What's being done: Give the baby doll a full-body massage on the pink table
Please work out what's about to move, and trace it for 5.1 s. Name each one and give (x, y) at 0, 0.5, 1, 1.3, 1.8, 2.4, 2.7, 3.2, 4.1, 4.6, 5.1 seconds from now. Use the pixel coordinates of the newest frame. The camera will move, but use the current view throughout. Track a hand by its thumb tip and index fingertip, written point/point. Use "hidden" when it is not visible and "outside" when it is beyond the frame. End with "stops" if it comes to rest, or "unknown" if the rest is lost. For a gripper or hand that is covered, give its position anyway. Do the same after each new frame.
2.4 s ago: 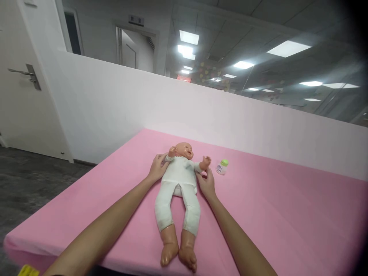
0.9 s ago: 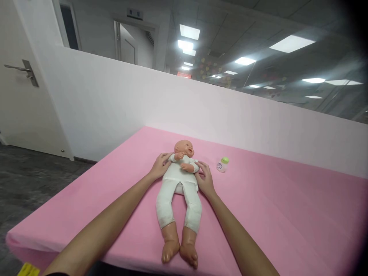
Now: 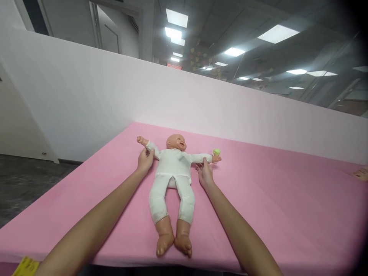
left hand: (154, 149)/(152, 149) (164, 157)/(169, 151) (154, 150)/(151, 148) (153, 149)/(150, 148) (163, 158)/(168, 151) (149, 148)/(146, 149) (161, 156)/(163, 149) (159, 153)/(158, 150) (164, 157)/(168, 150) (157, 151)/(158, 147) (152, 148)/(149, 148)
right hand: (204, 156)/(201, 157) (188, 166)/(184, 157) (200, 158)/(201, 156) (201, 158)/(203, 157) (187, 166)/(184, 158) (203, 158)/(204, 159) (190, 163)/(191, 157) (196, 159)/(197, 156) (187, 167)/(184, 159) (198, 158)/(199, 155) (204, 158)/(205, 156)

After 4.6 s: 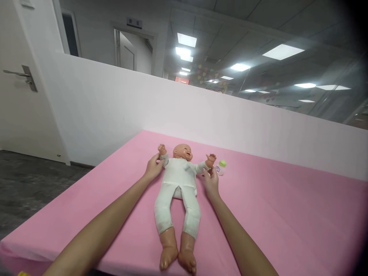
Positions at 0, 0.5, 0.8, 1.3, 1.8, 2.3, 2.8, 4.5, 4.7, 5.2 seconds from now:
left hand: (164, 159)/(165, 155) (160, 156)/(157, 155) (170, 165)/(174, 160) (164, 159)/(162, 154) (160, 157)/(156, 157) (170, 167)/(177, 161) (160, 157)/(156, 156) (162, 158)/(160, 154) (169, 163)/(172, 157) (163, 158)/(161, 155)
right hand: (204, 169)/(205, 165) (210, 169)/(211, 167) (194, 176)/(191, 168) (205, 168)/(206, 164) (211, 168)/(213, 166) (192, 176)/(189, 168) (211, 168)/(210, 167) (206, 168)/(208, 166) (195, 174)/(195, 167) (204, 168)/(206, 165)

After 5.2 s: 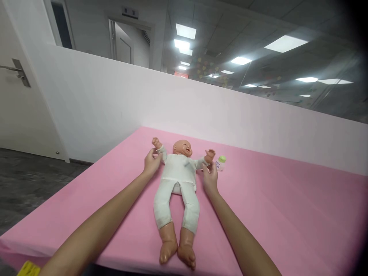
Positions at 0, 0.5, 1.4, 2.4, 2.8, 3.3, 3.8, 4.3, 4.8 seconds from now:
right hand: (204, 164)/(205, 161) (203, 165)/(205, 163) (203, 164)/(205, 161) (210, 164)/(210, 165) stops

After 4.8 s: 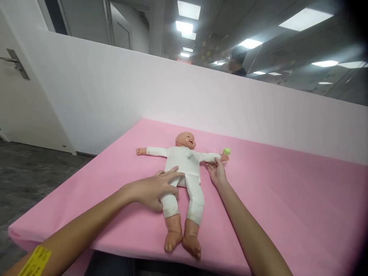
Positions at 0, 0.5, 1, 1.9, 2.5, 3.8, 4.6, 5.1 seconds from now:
left hand: (161, 206)/(175, 202) (167, 199)/(184, 195) (169, 198)/(179, 195) (168, 203)/(185, 201) (169, 165)/(169, 166) (167, 147)/(158, 144) (169, 152)/(166, 146) (171, 152)/(171, 148)
right hand: (214, 158)/(213, 157) (214, 158)/(213, 157) (214, 157)/(213, 157) (214, 157)/(213, 157) (213, 156)/(212, 157) (211, 155)/(213, 154) (208, 158)/(211, 152) (203, 160)/(202, 153)

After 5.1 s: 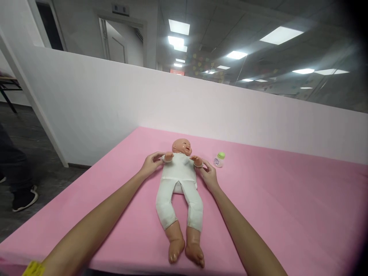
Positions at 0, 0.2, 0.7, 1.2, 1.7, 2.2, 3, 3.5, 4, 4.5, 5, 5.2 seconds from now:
left hand: (167, 159)/(167, 155) (166, 155)/(165, 150) (164, 155)/(160, 160) (166, 156)/(166, 153) (165, 155)/(166, 151) (165, 154)/(162, 159) (166, 157)/(168, 152) (166, 154)/(160, 161) (167, 157)/(167, 152) (167, 156)/(169, 152) (167, 154)/(162, 160) (166, 154)/(160, 160)
right hand: (198, 165)/(198, 159) (200, 162)/(199, 158) (198, 159)/(199, 164) (199, 162)/(199, 159) (199, 160)/(198, 160) (198, 159)/(201, 164) (200, 163)/(198, 158) (199, 159)/(203, 165) (199, 163)/(199, 159) (199, 163)/(198, 158) (198, 158)/(200, 165) (198, 158)/(202, 166)

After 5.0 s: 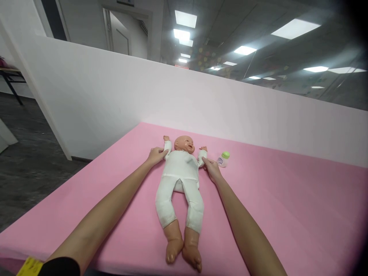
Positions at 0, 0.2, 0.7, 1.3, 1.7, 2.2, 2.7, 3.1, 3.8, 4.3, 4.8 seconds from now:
left hand: (169, 151)/(163, 157) (168, 151)/(161, 157) (168, 153)/(169, 149) (168, 150)/(166, 146) (167, 151)/(167, 153) (167, 153)/(166, 149) (168, 151)/(167, 147) (168, 151)/(168, 149) (168, 152)/(168, 150) (167, 151)/(164, 156) (168, 154)/(169, 149)
right hand: (202, 157)/(203, 164) (201, 157)/(205, 165) (202, 161)/(202, 157) (203, 157)/(201, 158) (202, 156)/(201, 161) (202, 162)/(201, 157) (202, 159)/(201, 157) (202, 157)/(201, 161) (202, 161)/(200, 155) (202, 157)/(201, 161) (203, 160)/(201, 157)

